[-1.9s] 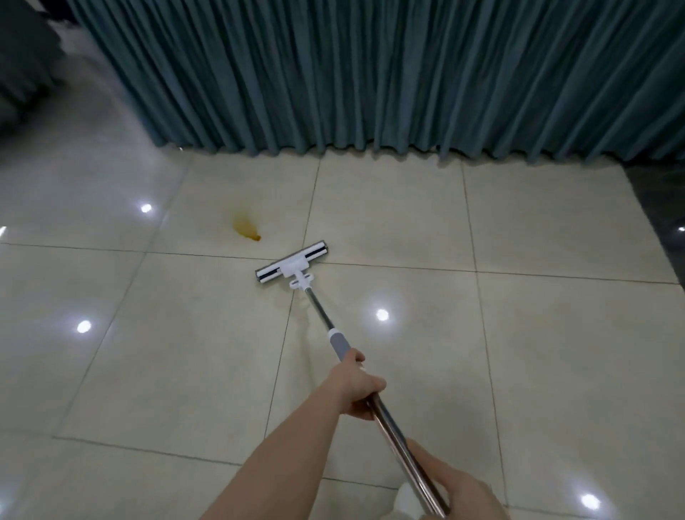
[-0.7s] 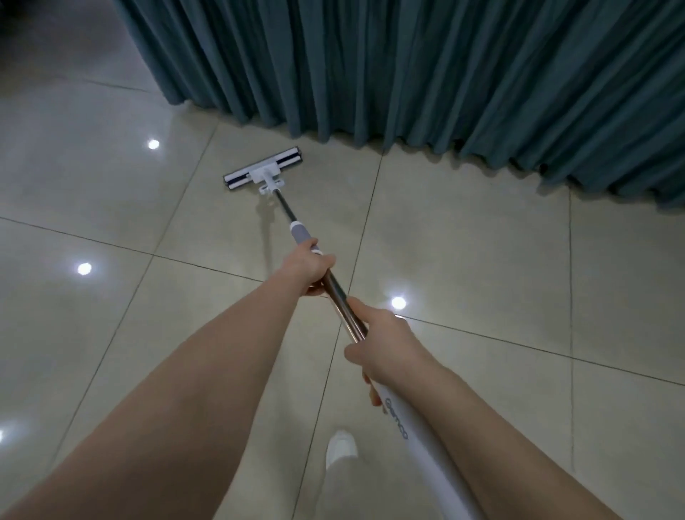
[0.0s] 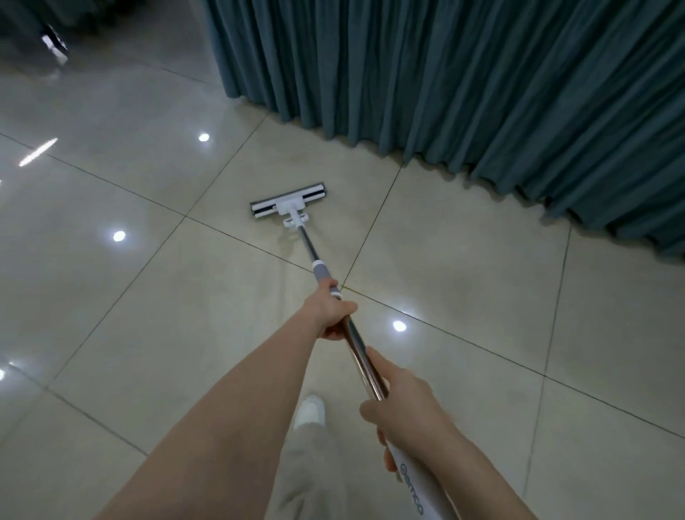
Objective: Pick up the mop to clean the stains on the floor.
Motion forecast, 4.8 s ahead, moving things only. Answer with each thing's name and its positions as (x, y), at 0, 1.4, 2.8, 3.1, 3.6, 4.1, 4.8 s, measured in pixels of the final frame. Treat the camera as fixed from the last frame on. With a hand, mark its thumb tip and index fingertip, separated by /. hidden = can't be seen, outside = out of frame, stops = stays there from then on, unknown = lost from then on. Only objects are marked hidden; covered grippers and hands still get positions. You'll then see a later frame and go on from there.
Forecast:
white mop with steel pole: (323, 273) (287, 96) (341, 179) (297, 138) (287, 182) (394, 384) (318, 262)
left hand: (355, 308)/(341, 286) (311, 131)/(307, 134) (365, 211)/(357, 207) (319, 165)/(314, 165) (308, 207)/(306, 209) (441, 410)/(409, 386) (353, 278)/(336, 271)
right hand: (374, 408)/(353, 349) (301, 130)/(298, 100) (377, 250)/(361, 211) (312, 196)/(308, 166) (306, 255)/(293, 226) outside/(472, 462) (395, 350)/(366, 297)

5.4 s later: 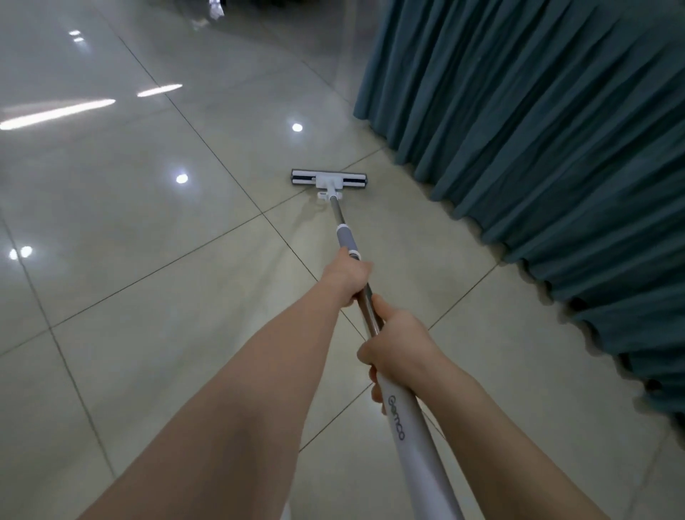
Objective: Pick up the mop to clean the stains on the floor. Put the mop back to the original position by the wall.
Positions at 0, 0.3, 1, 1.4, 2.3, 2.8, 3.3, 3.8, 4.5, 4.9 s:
white mop with steel pole: (347, 239) (344, 277) outside outside (26, 341) hidden hidden hidden hidden outside
left hand: (363, 267)/(355, 262) (365, 303)/(353, 294) outside outside (168, 372)/(176, 337) (224, 501)/(215, 406) unknown
right hand: (372, 350)/(362, 299) (396, 420)/(368, 352) outside outside outside/(63, 488) unknown

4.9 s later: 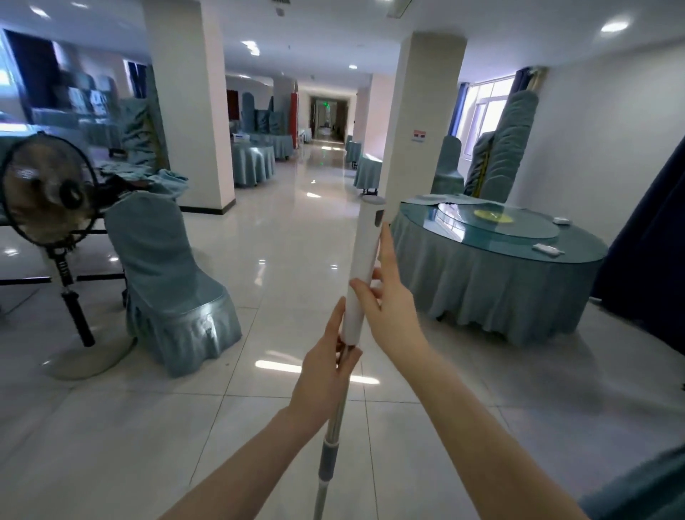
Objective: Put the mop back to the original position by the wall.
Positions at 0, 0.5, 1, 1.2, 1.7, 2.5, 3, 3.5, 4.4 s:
white mop with steel pole: (331, 445) (256, 413) outside hidden hidden hidden hidden hidden hidden
left hand: (360, 345)/(343, 301) (241, 310)/(223, 279) unknown
right hand: (350, 276)/(386, 223) (207, 240)/(223, 187) unknown

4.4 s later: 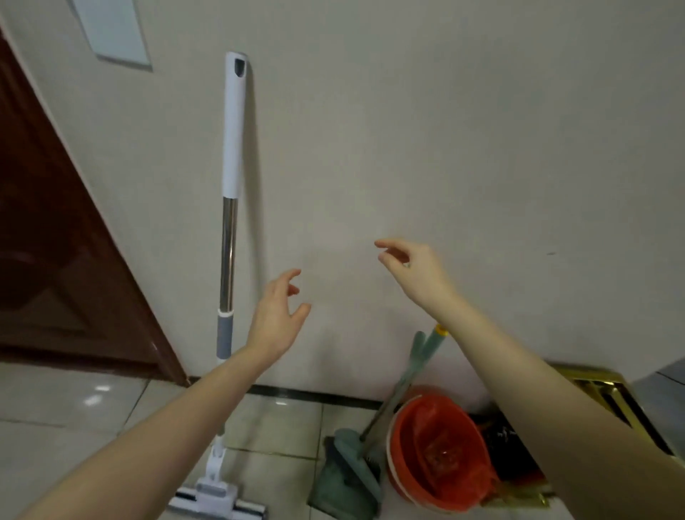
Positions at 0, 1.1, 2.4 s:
green broom and dustpan set: (383, 413) (389, 400) (353, 391)
left hand: (306, 303)/(298, 270) (424, 377)/(423, 362) (379, 372)/(375, 354)
right hand: (381, 256)/(374, 245) (429, 325)/(433, 320) (373, 320)/(374, 313)

